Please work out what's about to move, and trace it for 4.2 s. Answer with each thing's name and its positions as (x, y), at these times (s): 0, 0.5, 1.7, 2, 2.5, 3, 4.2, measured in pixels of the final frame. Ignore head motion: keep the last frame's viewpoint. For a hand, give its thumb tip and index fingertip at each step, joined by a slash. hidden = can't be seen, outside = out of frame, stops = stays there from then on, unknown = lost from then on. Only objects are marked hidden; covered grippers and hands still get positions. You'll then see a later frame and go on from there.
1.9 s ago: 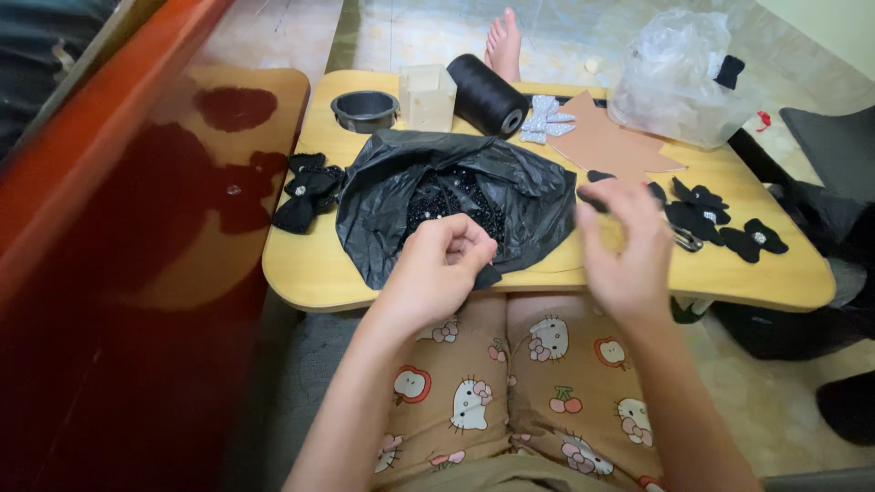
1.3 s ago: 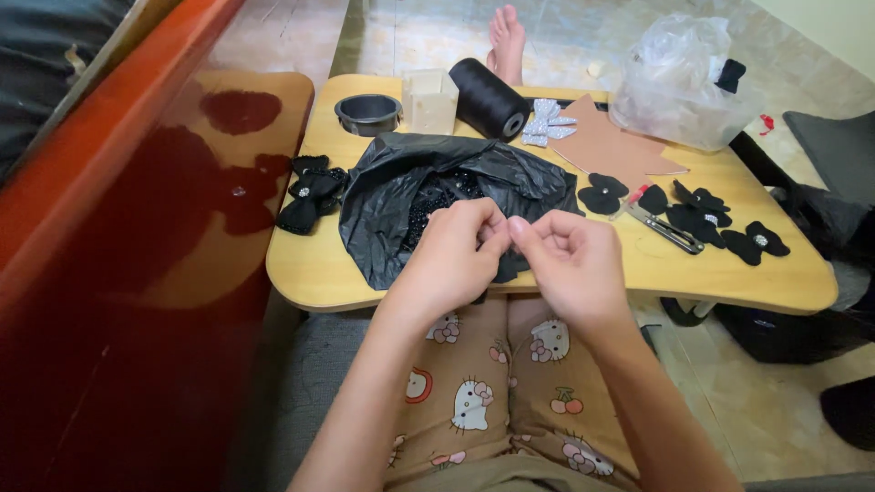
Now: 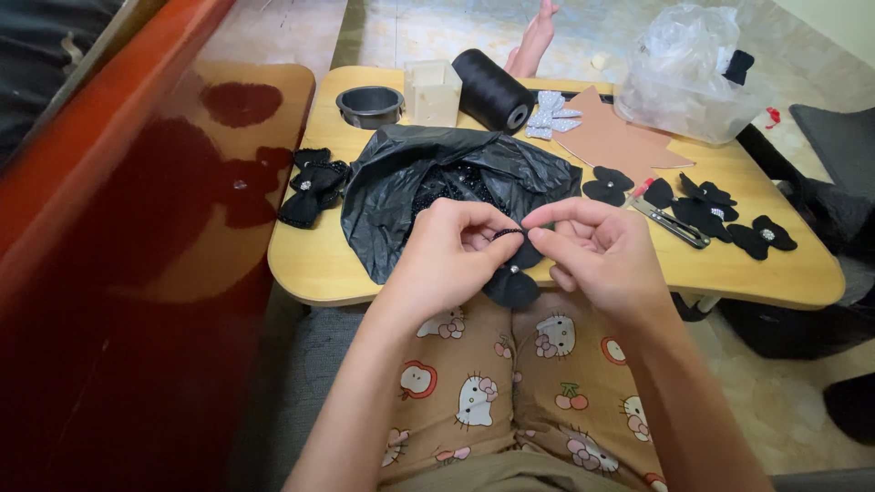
black fabric bow with rhinestone: (514, 269) (524, 268) (484, 255) (413, 234) (393, 240) (394, 248) (399, 247)
left hand: (504, 245)/(513, 238) (515, 246)/(515, 233) (473, 227)/(479, 227) (392, 206)/(393, 209) (370, 214)/(372, 214) (372, 223)/(373, 225) (376, 228)/(380, 226)
right hand: (532, 235)/(533, 223) (538, 238)/(539, 226) (557, 234)/(558, 236) (641, 220)/(633, 231) (687, 197)/(677, 213) (726, 189)/(699, 209) (607, 214)/(598, 215)

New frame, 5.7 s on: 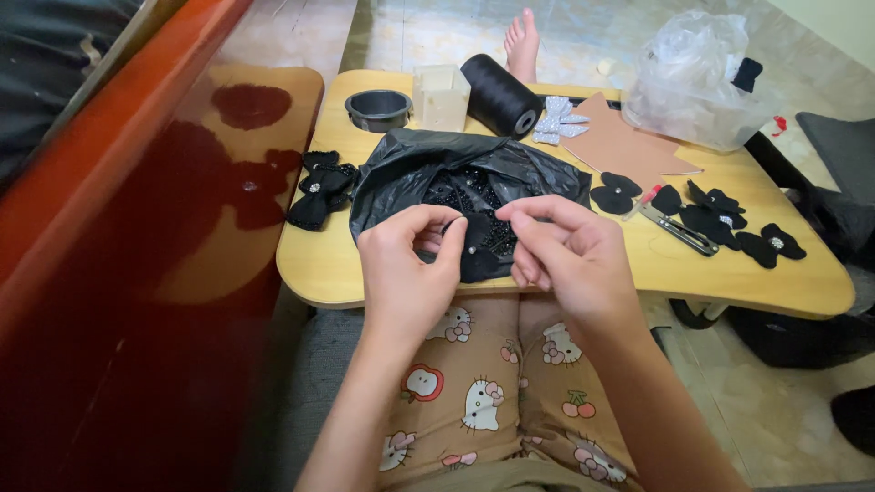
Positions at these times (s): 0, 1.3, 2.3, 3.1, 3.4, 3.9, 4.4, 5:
black fabric bow with rhinestone: (473, 250) (485, 246) (479, 252) (484, 272) (433, 262) (436, 271) (412, 258) (411, 249)
left hand: (455, 227)/(460, 226) (470, 217)/(479, 217) (495, 230)/(506, 232) (483, 259)/(489, 249) (425, 240)/(431, 230) (428, 243)/(431, 237) (414, 221)/(429, 226) (418, 232)/(429, 234)
right hand: (520, 218)/(502, 208) (500, 240)/(480, 228) (508, 220)/(509, 211) (675, 178)/(664, 187) (752, 183)/(735, 193) (737, 190)/(722, 198) (723, 187)/(708, 197) (728, 186)/(711, 197)

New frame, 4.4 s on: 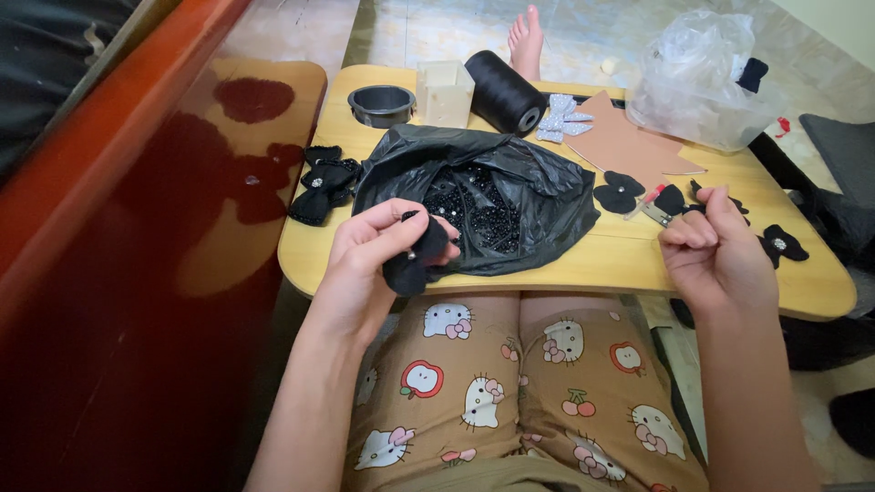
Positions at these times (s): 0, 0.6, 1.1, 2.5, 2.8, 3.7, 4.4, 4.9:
black fabric bow with rhinestone: (414, 256) (414, 247) (410, 248) (413, 246) (416, 244) (458, 260) stops
left hand: (417, 219)/(432, 224) (420, 230)/(432, 231) (413, 228)/(433, 231) (417, 222)/(423, 226) (423, 224)/(428, 226) (465, 236)/(472, 243) stops
right hand: (727, 186)/(712, 196) (733, 185)/(716, 196) (727, 186)/(709, 196) (719, 188)/(703, 198) (717, 188)/(702, 197) (506, 232)/(499, 221) (503, 241)/(499, 231) (504, 239)/(500, 231)

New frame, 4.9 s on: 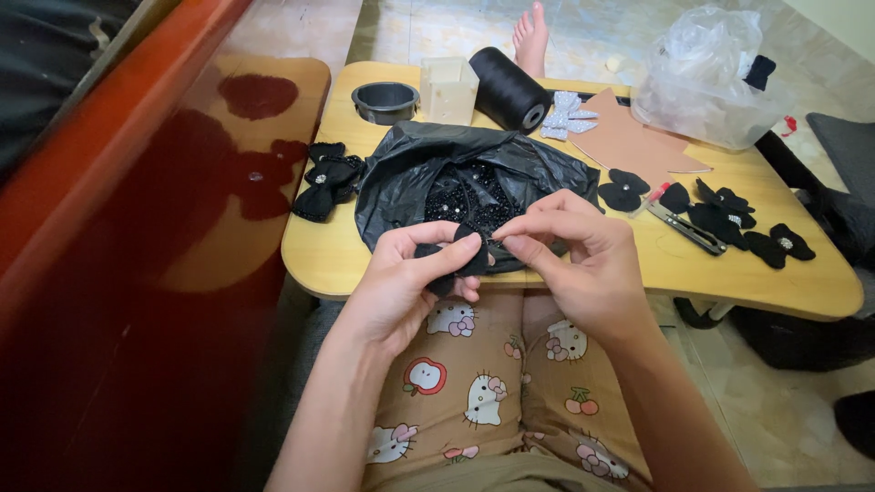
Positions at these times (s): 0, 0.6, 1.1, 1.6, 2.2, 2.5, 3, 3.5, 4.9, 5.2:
black fabric bow with rhinestone: (459, 261) (462, 266) (462, 265) (467, 270) (394, 253) (410, 259) (454, 278) (454, 278) (455, 284) (457, 289)
threaded sewing needle: (491, 239) (491, 243) (490, 239) (489, 240) (741, 170) (686, 189) (494, 252) (493, 255) (495, 265) (497, 271)
left hand: (469, 240)/(476, 246) (478, 241)/(486, 247) (476, 241)/(484, 247) (486, 248)/(489, 256) (410, 251)/(407, 260) (429, 251)/(428, 258) (468, 261)/(472, 269) (471, 261)/(473, 269) (475, 270)/(474, 281) (477, 275)/(476, 285)
right hand: (505, 238)/(501, 230) (497, 244)/(492, 235) (494, 245)/(492, 230) (497, 240)/(496, 237) (732, 185)/(731, 179) (704, 191)/(692, 190) (509, 244)/(499, 239) (514, 242)/(503, 247) (514, 247)/(506, 255) (511, 256)/(503, 265)

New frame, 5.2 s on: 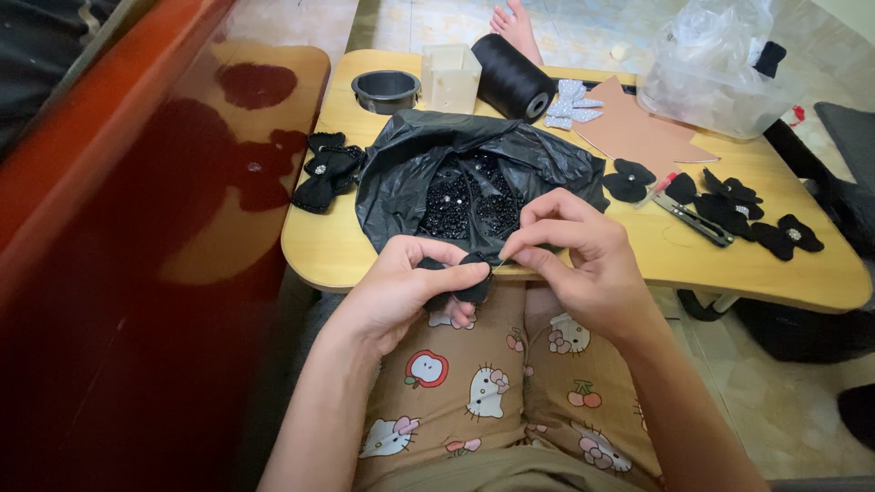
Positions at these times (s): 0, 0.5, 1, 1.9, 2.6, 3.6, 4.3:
black fabric bow with rhinestone: (458, 282) (452, 268) (451, 259) (365, 210) (357, 215) (509, 262) (490, 260)
threaded sewing needle: (499, 264) (478, 266) (466, 266) hidden hidden hidden hidden
left hand: (479, 268)/(478, 277) (469, 246)/(472, 254) (466, 231)/(466, 241) (363, 192)/(360, 188) (345, 188)/(345, 188) (500, 230)/(500, 221) (485, 223)/(492, 222)
right hand: (514, 249)/(505, 258) (478, 280)/(475, 243) (466, 267)/(472, 251) (607, 193)/(595, 206) (564, 230)/(557, 238) (530, 219)/(526, 235) (520, 241)/(517, 269)

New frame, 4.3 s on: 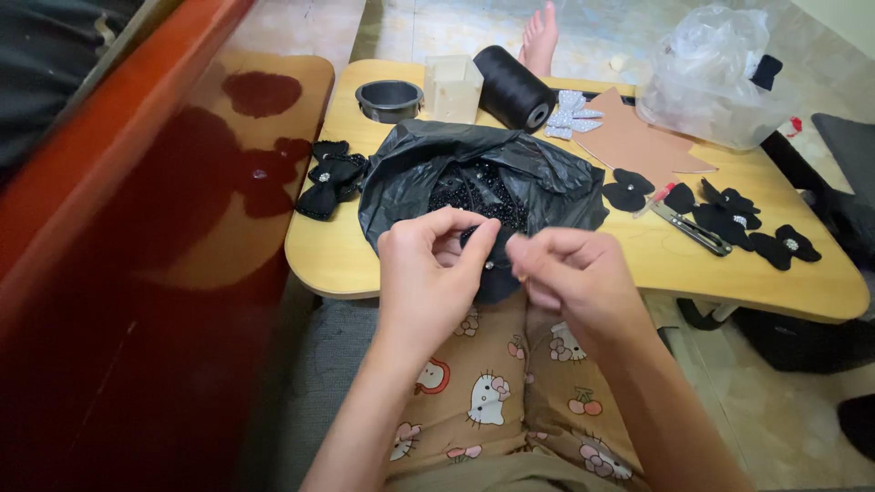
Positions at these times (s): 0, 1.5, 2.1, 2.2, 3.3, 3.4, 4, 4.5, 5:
black fabric bow with rhinestone: (491, 265) (504, 285) (511, 292) (510, 292) (421, 352) (445, 373) (464, 361) stops
threaded sewing needle: hidden (549, 255) (565, 266) (564, 266) hidden hidden (537, 213) (509, 221) (507, 232)
left hand: (486, 229)/(493, 228) (502, 252)/(509, 253) (502, 255)/(511, 267) (499, 252)/(509, 266) (441, 323)/(422, 339) (439, 354)/(408, 363) (487, 248)/(492, 242) (470, 257)/(484, 232) (466, 258)/(482, 238)
right hand: (520, 247)/(517, 274) (555, 224)/(541, 254) (551, 227)/(540, 256) (551, 228)/(539, 258) (648, 232)/(636, 240) (660, 228)/(649, 234) (546, 228)/(547, 212) (526, 239)/(522, 228) (525, 243)/(519, 236)

